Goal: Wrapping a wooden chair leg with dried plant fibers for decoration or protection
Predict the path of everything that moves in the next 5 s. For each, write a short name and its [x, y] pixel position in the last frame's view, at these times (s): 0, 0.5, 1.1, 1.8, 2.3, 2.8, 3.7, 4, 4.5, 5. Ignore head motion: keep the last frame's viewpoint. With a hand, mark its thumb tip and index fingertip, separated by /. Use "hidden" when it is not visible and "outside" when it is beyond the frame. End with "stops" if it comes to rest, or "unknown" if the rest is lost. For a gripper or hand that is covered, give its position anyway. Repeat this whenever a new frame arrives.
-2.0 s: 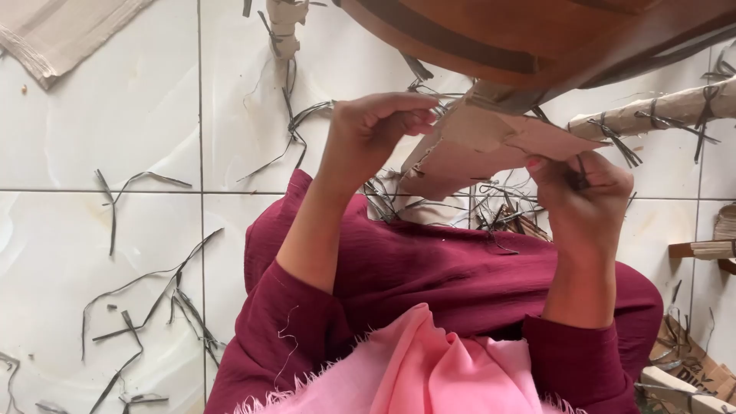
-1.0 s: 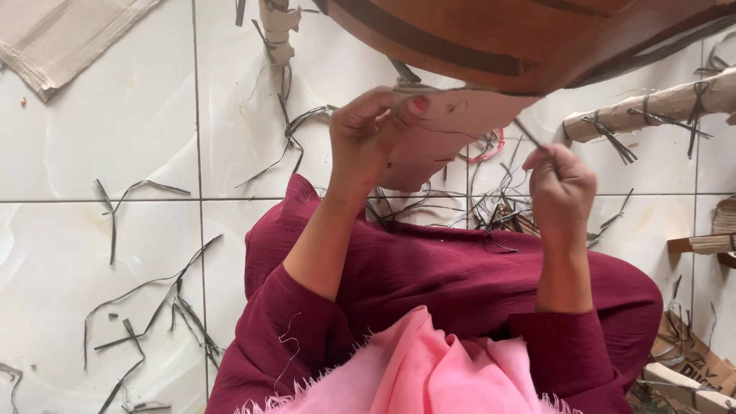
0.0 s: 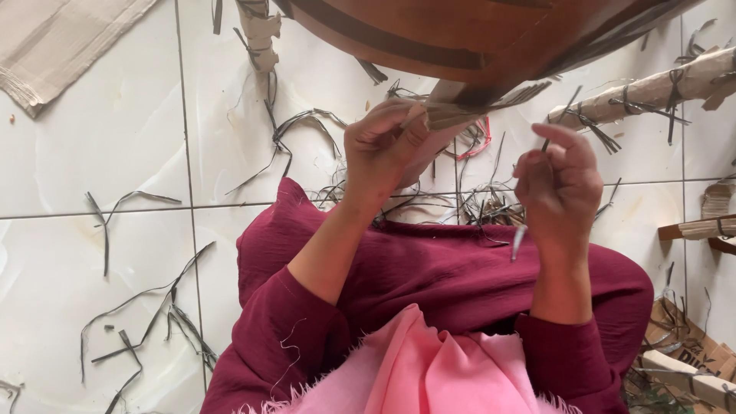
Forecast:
brown cardboard wrapping piece: [451, 124] [444, 111] [449, 109] [442, 125] [430, 127] [418, 131] [433, 102] [447, 89] stops
dark fiber tie strip: [544, 149] [497, 128] [547, 109] hidden hidden [415, 87] [449, 105] [449, 103] [450, 92] [490, 136]
left hand: [428, 118]/[433, 113] [432, 106]/[425, 93] [440, 104]/[432, 98] [449, 113]/[433, 102] [418, 89]/[430, 68] [378, 95]/[390, 89] [424, 163]/[457, 163] [453, 174]/[474, 172] [451, 128]/[466, 118] [442, 121]/[465, 109]
right hand: [535, 156]/[535, 124] [477, 98]/[510, 95] [544, 119]/[557, 117] [450, 111]/[470, 102] [450, 90]/[456, 68] [445, 77]/[479, 40] [454, 127]/[488, 125] [475, 132]/[458, 122] [470, 132]/[472, 141] [487, 157]/[472, 152]

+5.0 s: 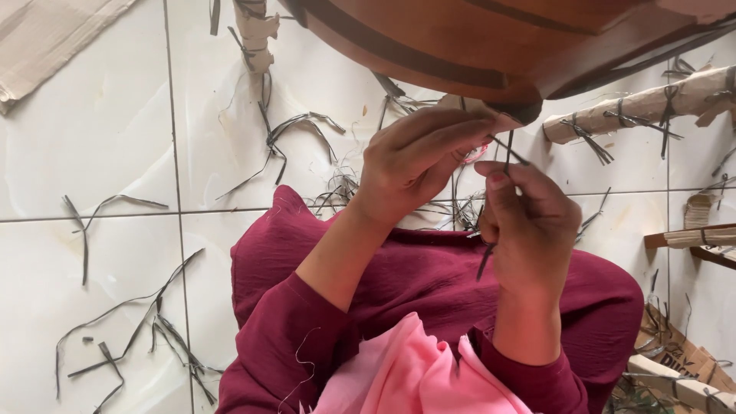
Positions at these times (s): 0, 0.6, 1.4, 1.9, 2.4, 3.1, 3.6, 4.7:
dark fiber tie strip: [506, 152] [501, 154] [499, 158] [454, 143] [463, 160] [459, 166] [465, 130] [475, 122]
left hand: [460, 136]/[485, 126] [475, 152]/[497, 140] [468, 138]/[500, 131] [473, 133]/[491, 133] [455, 148]/[481, 157] [449, 154]/[478, 161] [416, 117]/[444, 112] [441, 102]/[458, 109]
right hand: [500, 173]/[483, 166] [448, 191]/[444, 184] [523, 172]/[532, 186] [487, 131]/[488, 137] [491, 128]/[482, 136] [504, 141]/[491, 143] [518, 149]/[489, 151] [557, 134]/[540, 144]

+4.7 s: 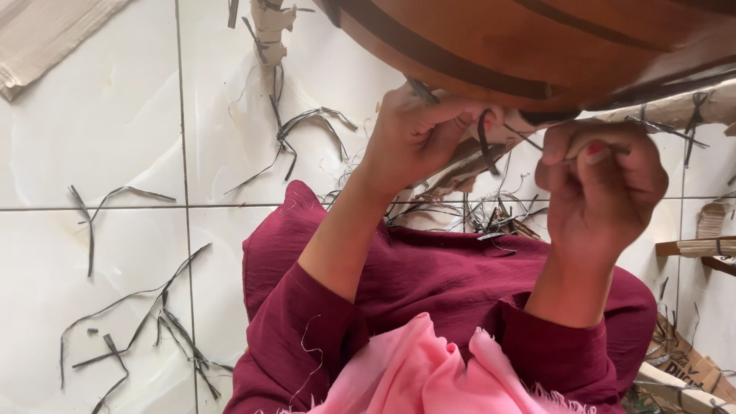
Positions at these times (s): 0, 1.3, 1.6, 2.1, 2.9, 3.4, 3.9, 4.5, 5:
dark fiber tie strip: [506, 127] [515, 134] [498, 124] [503, 133] [486, 144] [493, 129] [492, 127] [498, 123] [501, 118]
left hand: [472, 105]/[488, 112] [498, 128]/[500, 119] [483, 134]/[504, 125] [488, 129]/[508, 122] [464, 138]/[493, 115] [455, 144]/[463, 95] [476, 147]/[447, 123] [444, 106]/[439, 117] [491, 259]/[501, 239]
right hand: [595, 143]/[573, 152] [553, 160]/[539, 162] [531, 141]/[502, 148] [531, 130]/[526, 129] [505, 147]/[500, 131] [504, 136]/[498, 133] [498, 140]/[494, 139] [535, 155]/[533, 155] [547, 287]/[551, 279]

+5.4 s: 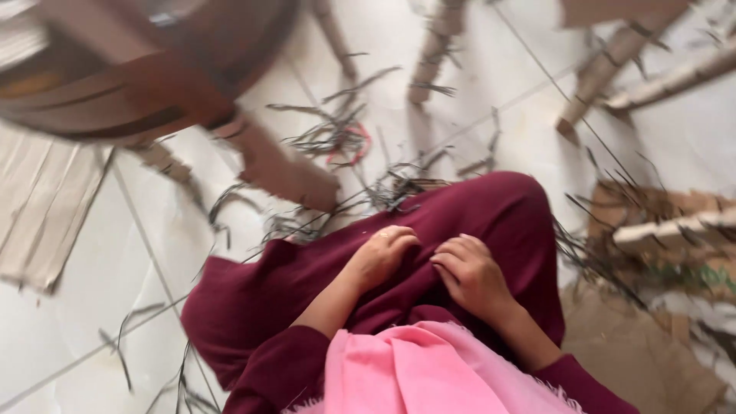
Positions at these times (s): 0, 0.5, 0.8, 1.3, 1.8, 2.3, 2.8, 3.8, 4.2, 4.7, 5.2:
brown cardboard wrapping piece: [282, 170] [282, 170] [282, 170] [282, 170] [282, 170] [282, 170] [282, 170] [282, 170] [282, 170] [282, 170] [254, 165]
bunch of dark fiber strips: hidden [561, 227] [561, 227] [561, 227] [561, 227] [556, 194] [438, 137] [350, 165] [353, 180] [342, 185] [342, 185]
dark fiber tie strip: hidden hidden hidden hidden hidden hidden hidden hidden [354, 171] [377, 165] [367, 170]
left hand: [404, 248]/[418, 238] [353, 236]/[331, 257] [347, 254]/[327, 264] [361, 227]/[360, 227] [382, 216]/[380, 227] [387, 211]/[387, 221] [343, 219]/[338, 191] [331, 190]/[327, 160] [330, 190]/[327, 161] [288, 200]/[269, 201] [240, 171]/[235, 175]
right hand: [433, 266]/[433, 259] [500, 289]/[498, 286] [550, 294]/[542, 290] [579, 249]/[592, 234] [516, 212]/[558, 192] [548, 193]/[558, 183] [422, 145]/[430, 129] [369, 149]/[359, 145] [363, 172]/[359, 165] [376, 155]/[381, 153] [363, 170]/[365, 168]

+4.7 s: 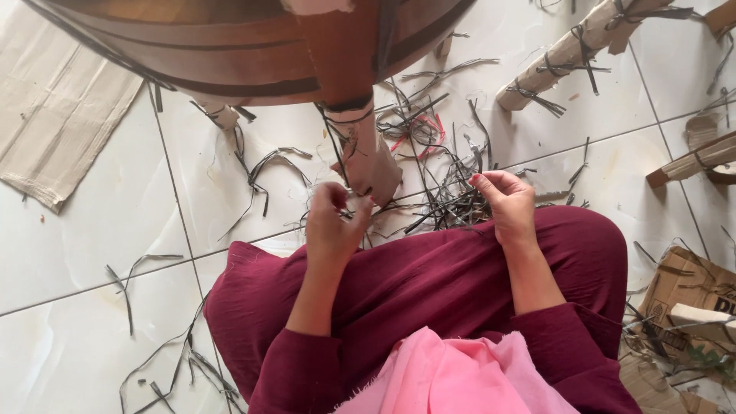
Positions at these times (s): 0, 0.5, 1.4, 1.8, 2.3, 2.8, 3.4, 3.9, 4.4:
brown cardboard wrapping piece: [366, 159] [355, 158] [355, 148] [347, 149] [334, 156] [339, 120] stops
dark fiber tie strip: [469, 184] [454, 185] [375, 138] [378, 139] [367, 138] [354, 150] [370, 155] [343, 148] [338, 136]
left hand: [370, 203]/[346, 198] [333, 161]/[327, 165] [347, 138]/[342, 142] [334, 119]/[345, 98] [325, 128]/[314, 124] [340, 144]/[336, 138] [351, 154]/[357, 143] [340, 150]/[349, 142] [316, 136]/[316, 122]
right hand: [473, 173]/[477, 171] [451, 184]/[453, 182] [378, 138]/[372, 124] [330, 135]/[348, 122] [330, 131]/[372, 111] [373, 138]/[384, 141] [333, 168]/[328, 177] [339, 147]/[338, 150] [361, 141]/[338, 146]

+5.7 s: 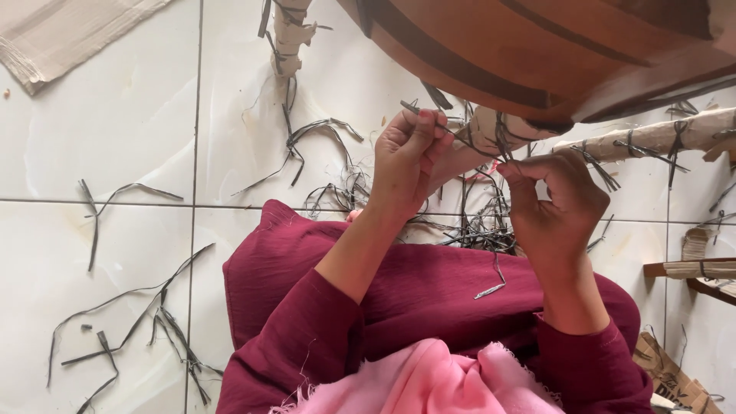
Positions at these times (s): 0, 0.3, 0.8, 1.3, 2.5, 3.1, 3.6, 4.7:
dark fiber tie strip: [477, 149] [475, 150] [478, 149] [485, 161] [456, 137] [454, 131] [460, 146] [477, 156]
left hand: [429, 116]/[430, 129] [454, 171]/[443, 167] [463, 149]/[462, 140] [448, 106]/[465, 135] [457, 140]/[459, 147] [452, 161]/[445, 106] [451, 156]/[427, 108] [435, 154]/[431, 146]
right hand: [517, 157]/[514, 174] [507, 159]/[510, 174] [497, 167]/[511, 163] [500, 184]/[512, 192] [457, 147]/[450, 153] [469, 150]/[457, 150] [479, 154]/[462, 160] [536, 194]/[544, 185]

